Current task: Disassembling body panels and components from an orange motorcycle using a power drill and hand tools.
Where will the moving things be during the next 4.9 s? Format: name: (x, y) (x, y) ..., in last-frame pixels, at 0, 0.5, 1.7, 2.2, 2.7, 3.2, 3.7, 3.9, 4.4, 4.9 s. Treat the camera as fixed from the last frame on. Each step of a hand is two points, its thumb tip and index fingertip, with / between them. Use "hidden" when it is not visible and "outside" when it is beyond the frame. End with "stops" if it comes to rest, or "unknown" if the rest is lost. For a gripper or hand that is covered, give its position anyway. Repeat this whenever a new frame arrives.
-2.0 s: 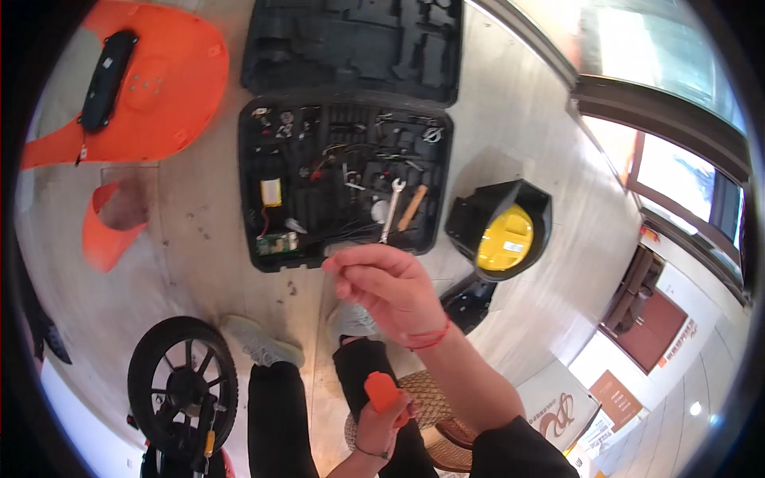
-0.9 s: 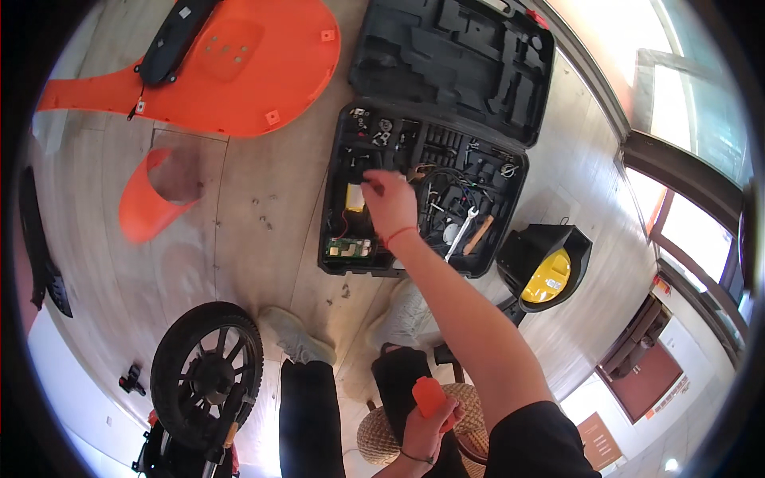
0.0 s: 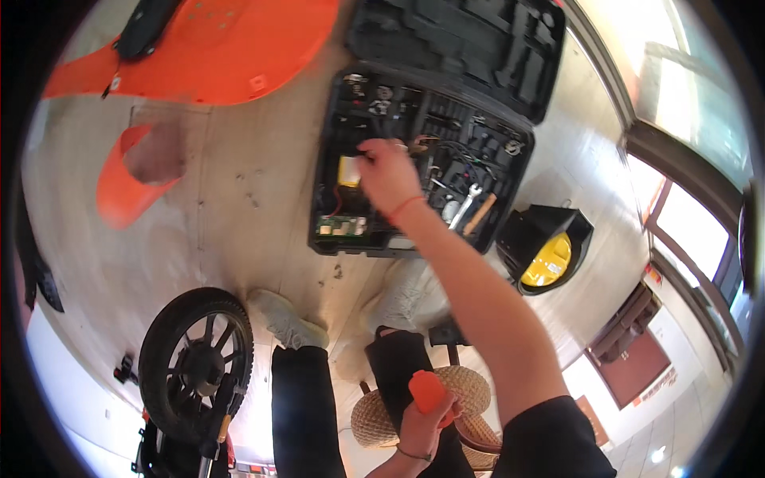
small orange plastic cover: (428, 392) (419, 400) (369, 443) outside outside hidden hidden hidden hidden hidden
left hand: (450, 396)/(450, 394) (450, 405)/(446, 396) (386, 442)/(390, 440) outside outside unknown
right hand: (359, 161)/(362, 152) (336, 185)/(348, 174) (504, 401)/(501, 396) (567, 409)/(560, 400) (667, 398)/(660, 379) unknown

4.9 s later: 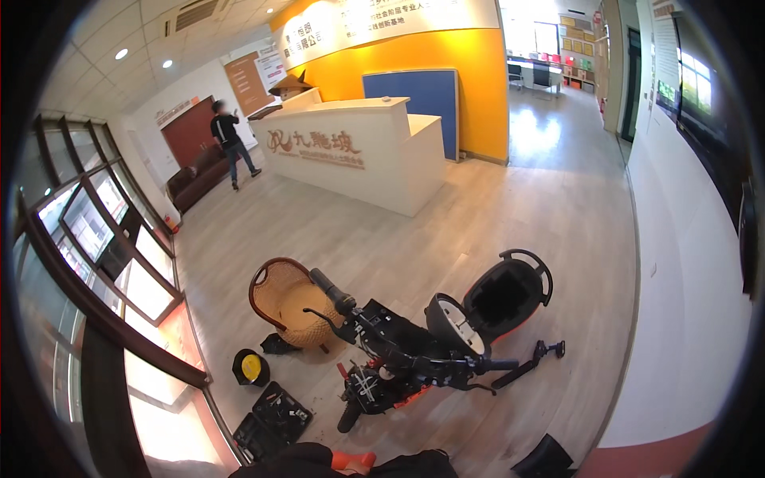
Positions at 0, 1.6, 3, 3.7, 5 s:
small orange plastic cover: (351, 460) (566, 366) (518, 375) (509, 369) (499, 370)
left hand: (369, 448)/(358, 445) (568, 377)/(564, 380) (517, 379)/(520, 383) (509, 371)/(511, 374) (497, 367)/(501, 373)
right hand: (497, 473)/(495, 471) (579, 373)/(576, 374) (535, 426)/(533, 430) (537, 388)/(537, 386) (518, 374)/(520, 380)

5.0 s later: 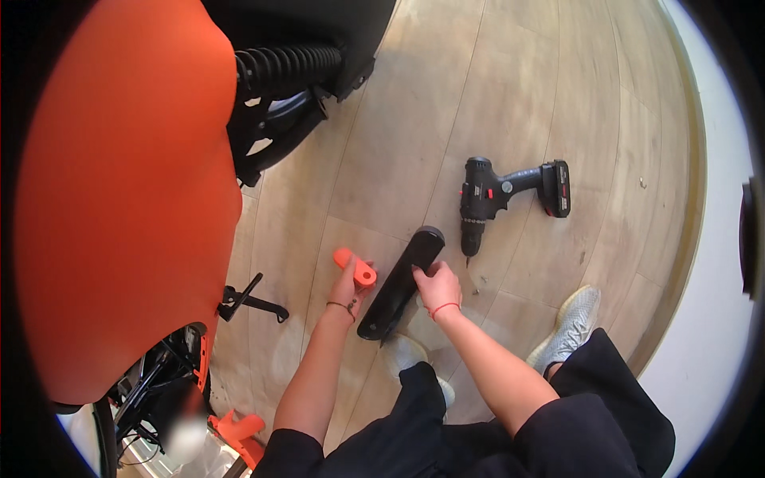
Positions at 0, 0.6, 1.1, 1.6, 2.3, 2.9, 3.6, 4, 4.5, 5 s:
small orange plastic cover: (355, 266) (364, 280) (364, 297) (361, 293) (361, 293) (361, 293) (351, 268) (375, 254) (372, 254) (378, 263)
long black plastic cover panel: (402, 283) (427, 288) (432, 274) (413, 270) (400, 264) (438, 272) (411, 279) (398, 284) (398, 282) (394, 290)
left hand: (350, 255)/(370, 262) (367, 270)/(368, 293) (355, 288)/(349, 312) (378, 321)/(382, 313) (357, 304)/(369, 315) (362, 315)/(350, 314) (360, 289)/(356, 280) (379, 278)/(366, 269) (375, 279)/(363, 277) (377, 286)/(373, 288)
right hand: (417, 267)/(429, 277) (442, 264)/(440, 268) (431, 215)/(462, 221) (398, 243)/(411, 232) (410, 240)/(409, 232) (452, 231)/(446, 229) (405, 281)/(415, 241) (392, 291)/(396, 245) (386, 293)/(395, 249) (381, 296)/(392, 256)

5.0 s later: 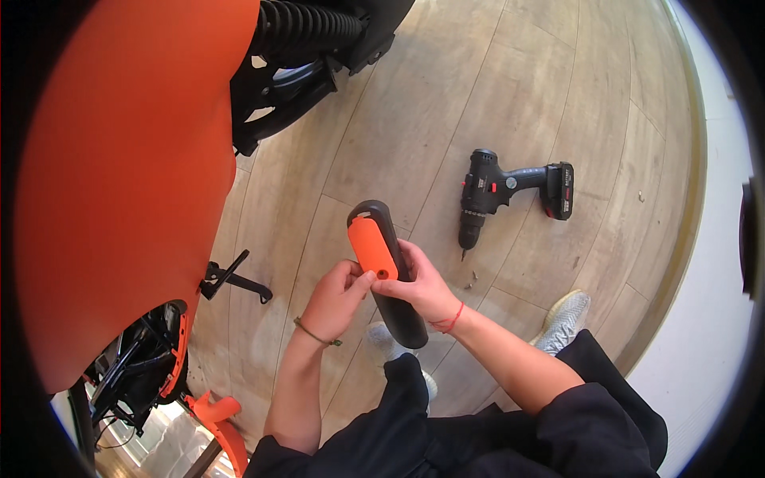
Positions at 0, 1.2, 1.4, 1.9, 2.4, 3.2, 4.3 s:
small orange plastic cover: (373, 249) (362, 269) (360, 268) (359, 261) (364, 262) (350, 267) (356, 250)
long black plastic cover panel: (391, 278) (374, 287) (371, 287) (372, 287) (374, 286) (370, 305) (389, 293)
left hand: (370, 273)/(365, 275) (353, 240)/(343, 217) (350, 238)/(339, 212) (353, 242)/(341, 214) (356, 244)/(343, 220) (327, 248)/(347, 254) (358, 273)/(367, 267)
right hand: (375, 283)/(387, 242) (370, 281)/(371, 258) (367, 289)/(368, 258) (368, 296)/(368, 258) (369, 289)/(371, 258) (364, 309)/(362, 269) (481, 282)/(487, 279)

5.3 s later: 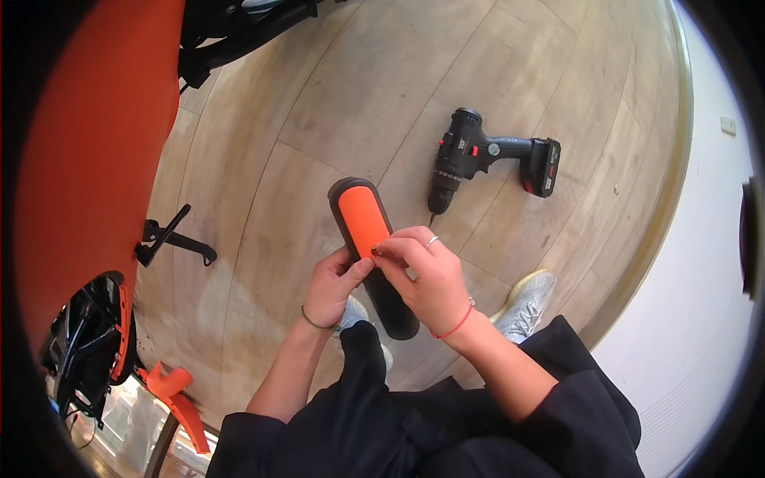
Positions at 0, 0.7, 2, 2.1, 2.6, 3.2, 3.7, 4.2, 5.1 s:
small orange plastic cover: (365, 222) (342, 217) (323, 233) (324, 235) (327, 234) (329, 228) (297, 208) (317, 208) (305, 226)
long black plastic cover panel: (377, 263) (372, 262) (343, 263) (344, 264) (346, 262) (352, 257) (310, 259) (327, 265) (343, 273)
small metal screw: (375, 251) hidden outside outside hidden hidden hidden hidden hidden
silver round-head screw: hidden hidden hidden hidden hidden hidden (345, 228) (340, 156) (338, 10)
left hand: (366, 259)/(373, 247) (345, 243)/(355, 238) (333, 252)/(335, 246) (334, 251)/(338, 243) (337, 250)/(340, 242) (333, 249)/(335, 238) (277, 227)/(321, 223) (303, 224)/(344, 194) (301, 241)/(320, 233)
right hand: (385, 260)/(387, 249) (398, 130)/(403, 122) (338, 10)/(341, 9) (337, 9)/(340, 10) (343, 3)/(337, 17) (370, 87)/(378, 86) (408, 246)/(413, 242) (369, 244)/(373, 231) (340, 14)/(348, 14)

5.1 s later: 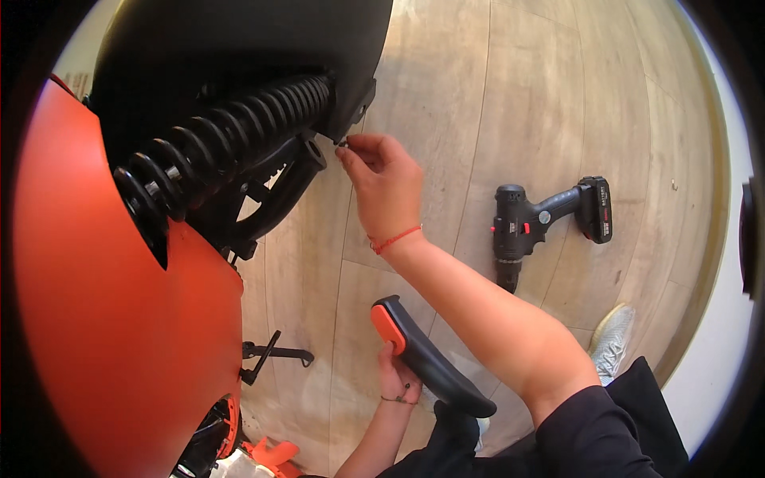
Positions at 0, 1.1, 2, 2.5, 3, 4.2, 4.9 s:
small orange plastic cover: (387, 327) (385, 325) (383, 324) (383, 325) (384, 324) (384, 326) (365, 339)
long black plastic cover panel: (429, 361) (428, 356) (425, 355) (426, 354) (427, 352) (428, 351) (414, 368)
left hand: (386, 342)/(402, 329) (386, 338)/(404, 327) (384, 339)/(402, 325) (383, 339)/(402, 324) (384, 338)/(402, 324) (386, 339)/(406, 327) (366, 350)/(386, 339)
right hand: (345, 149)/(354, 143) (345, 140)/(348, 142) (351, 148)/(353, 135) (349, 144)/(354, 138) (350, 139)/(352, 138) (377, 170)/(377, 173) (540, 335)/(543, 330)

